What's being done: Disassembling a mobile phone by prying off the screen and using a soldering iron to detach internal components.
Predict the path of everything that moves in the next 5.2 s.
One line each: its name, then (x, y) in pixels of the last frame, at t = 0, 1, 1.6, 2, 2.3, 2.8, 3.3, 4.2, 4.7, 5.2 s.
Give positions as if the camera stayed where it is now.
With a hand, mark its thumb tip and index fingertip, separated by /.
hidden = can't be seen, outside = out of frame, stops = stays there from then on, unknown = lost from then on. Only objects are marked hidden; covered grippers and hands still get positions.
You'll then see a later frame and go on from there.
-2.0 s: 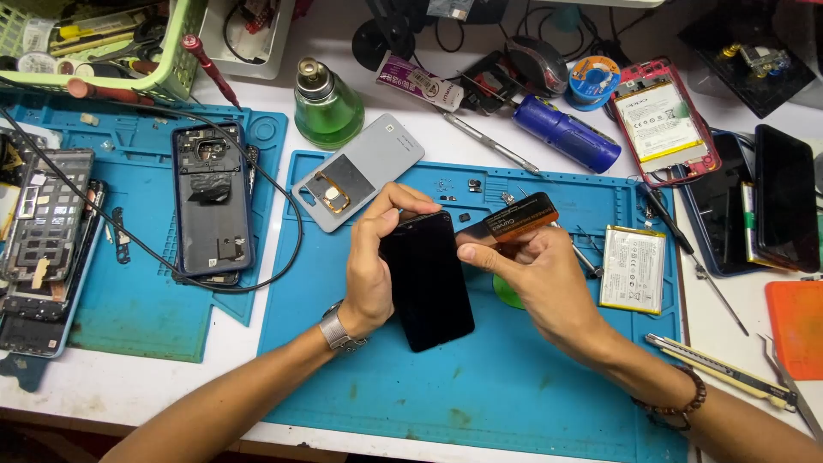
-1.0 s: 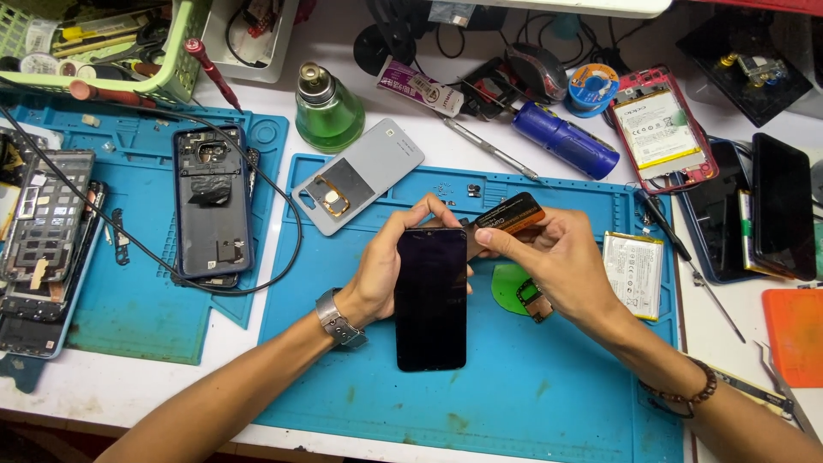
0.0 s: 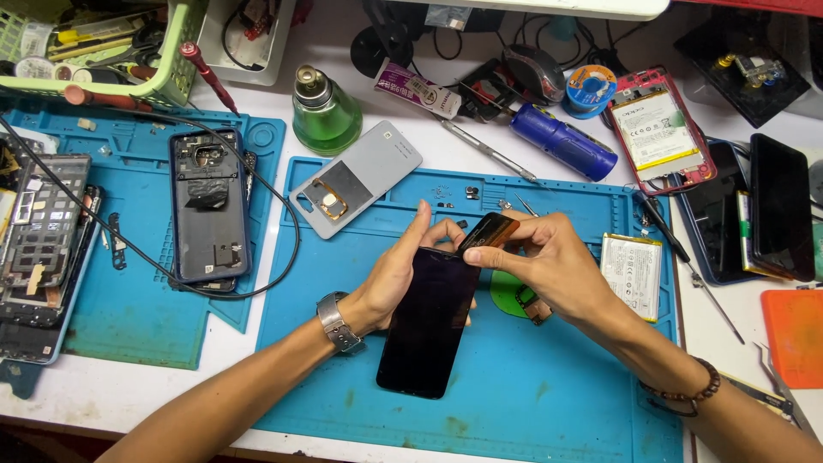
phone display panel: (427, 323) (429, 309) (425, 311) (429, 313) (428, 315) (430, 322) (432, 329) (464, 184) (386, 211) (398, 245)
phone metal midframe: (427, 323) (429, 309) (425, 311) (429, 313) (428, 315) (430, 322) (432, 329) (464, 184) (386, 211) (398, 245)
black and orange pry card: (486, 235) (497, 222) (502, 225) (498, 234) (496, 239) (490, 231) (478, 239) (582, 154) (499, 241) (491, 268)
left hand: (421, 200)/(460, 260) (426, 204)/(471, 255) (433, 203)/(472, 266) (432, 206)/(475, 266) (434, 207)/(475, 268) (435, 211)/(496, 255) (425, 207)/(502, 304) (385, 159)/(390, 139) (276, 114)/(344, 133) (345, 132)/(390, 165)
right hand: (460, 258)/(462, 255) (475, 236)/(473, 233) (476, 246)/(472, 231) (474, 252)/(468, 251) (474, 247)/(466, 244) (466, 250)/(462, 252) (462, 255)/(457, 261) (546, 156)/(556, 154) (473, 236)/(469, 232) (459, 270)/(454, 270)

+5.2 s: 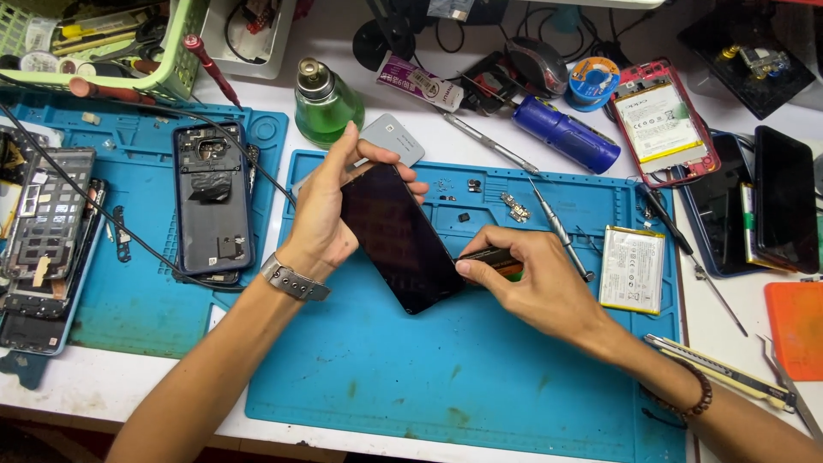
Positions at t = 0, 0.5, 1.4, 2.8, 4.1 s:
phone display panel: (400, 239) (388, 241) (392, 238) (427, 279) (477, 239)
phone metal midframe: (400, 239) (388, 241) (392, 238) (427, 279) (472, 239)
black and orange pry card: (492, 261) (488, 266) (472, 275) (491, 243) hidden
left hand: (347, 126)/(392, 160) (334, 121)/(385, 159) (327, 126)/(376, 163) (400, 174)/(450, 199) (493, 303)/(466, 153)
right hand: (461, 263)/(456, 263) (465, 264)/(456, 262) (459, 275)/(453, 277) (470, 242)/(463, 231) (474, 333)/(481, 243)

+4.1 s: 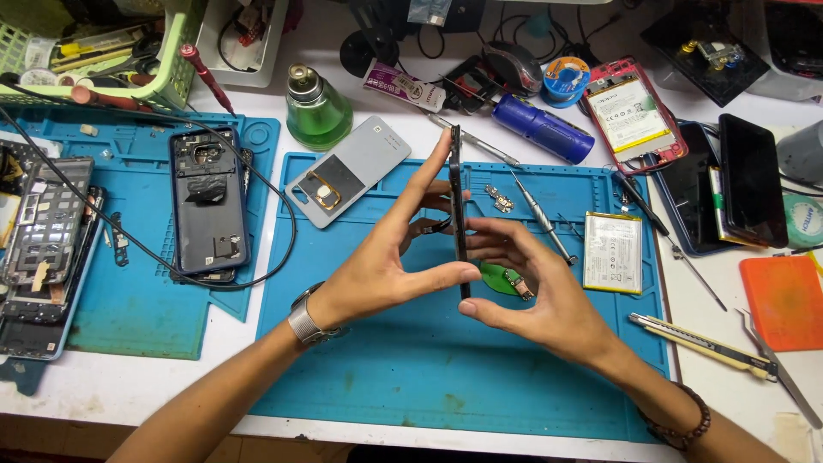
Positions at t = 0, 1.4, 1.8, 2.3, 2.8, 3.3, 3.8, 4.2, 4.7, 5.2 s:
phone display panel: (462, 216) (470, 214) (472, 220) (466, 240) (515, 216) (499, 241) (543, 203) (592, 181) (481, 239) (470, 261)
phone metal midframe: (457, 216) (451, 231) (452, 232) (423, 197) (409, 208) (401, 259) (423, 265) (425, 271) (384, 204) (405, 221)
left hand: (477, 269)/(447, 134) (451, 250)/(440, 150) (466, 261)/(444, 146) (461, 261)/(418, 161) (402, 201)/(413, 146) (413, 232)/(429, 203) (432, 229)/(430, 219) (445, 286)/(425, 226) (397, 152)/(401, 160) (384, 167)/(449, 209)
right hand: (463, 307)/(467, 225) (495, 301)/(492, 228) (478, 302)/(487, 222) (468, 308)/(495, 245) (524, 255)/(522, 214) (509, 279)/(507, 242) (560, 233)/(562, 185) (610, 202)/(607, 160) (505, 268)/(497, 211) (506, 247)/(496, 240)

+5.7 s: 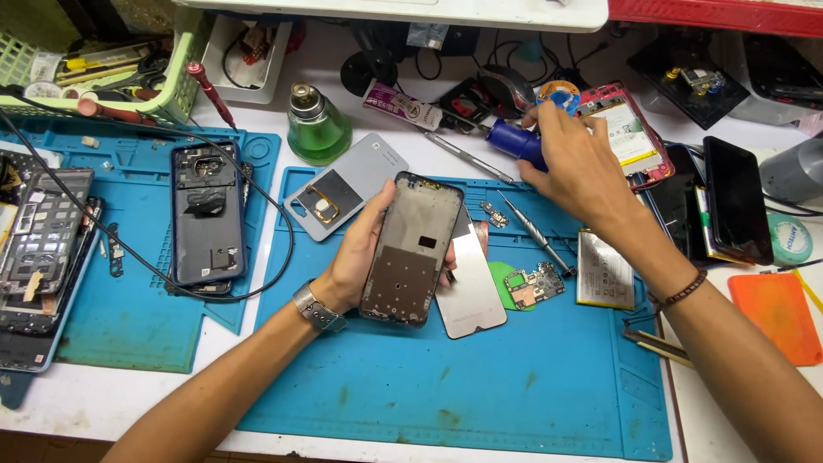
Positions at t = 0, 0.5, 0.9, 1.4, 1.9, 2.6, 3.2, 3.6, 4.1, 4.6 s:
blue electric tool with metal tip: (527, 145) (575, 223) (576, 235) (572, 230) (584, 226) (572, 235) stops
left hand: (388, 181)/(459, 231) (398, 197)/(460, 228) (398, 193)/(450, 242) (401, 200)/(450, 255) (405, 200)/(452, 241) (407, 200)/(449, 251) (408, 201)/(448, 252) (405, 201)/(448, 254) (405, 201)/(452, 237) (406, 202)/(452, 245)
right hand: (524, 167)/(528, 124) (567, 231)/(571, 222) (555, 261)/(565, 228) (552, 265)/(563, 219) (563, 255)/(576, 213) (550, 268)/(565, 225) (551, 265)/(567, 221) (549, 266)/(565, 222) stops

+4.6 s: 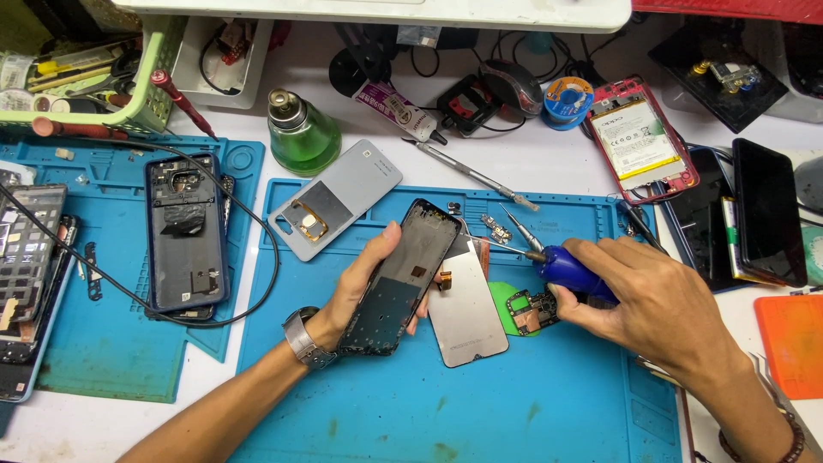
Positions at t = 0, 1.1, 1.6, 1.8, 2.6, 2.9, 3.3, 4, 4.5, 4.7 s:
blue electric tool with metal tip: (580, 274) (577, 278) (572, 272) (570, 275) (565, 283) stops
right hand: (555, 297)/(571, 250) (550, 305)/(565, 252) (548, 298)/(563, 247) (544, 303)/(561, 250) (541, 305)/(555, 257) stops

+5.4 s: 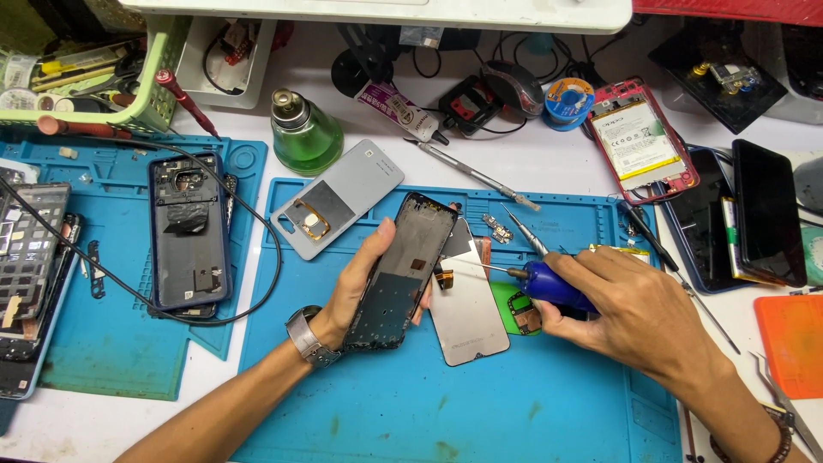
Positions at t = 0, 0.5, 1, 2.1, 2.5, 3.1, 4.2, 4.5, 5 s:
left hand: (387, 224)/(447, 263) (387, 221)/(448, 262) (383, 218)/(446, 258) (375, 229)/(442, 224) (383, 236)/(445, 232) (379, 232)/(445, 232) (374, 226)/(443, 248) (369, 226)/(441, 258) (371, 227)/(441, 239)
right hand: (538, 307)/(553, 264) (538, 312)/(548, 268) (537, 313)/(547, 268) (538, 310)/(556, 258) (539, 305)/(552, 260) (538, 313)/(550, 262) (539, 317)/(547, 271) (539, 322)/(547, 270) (535, 324)/(544, 277)

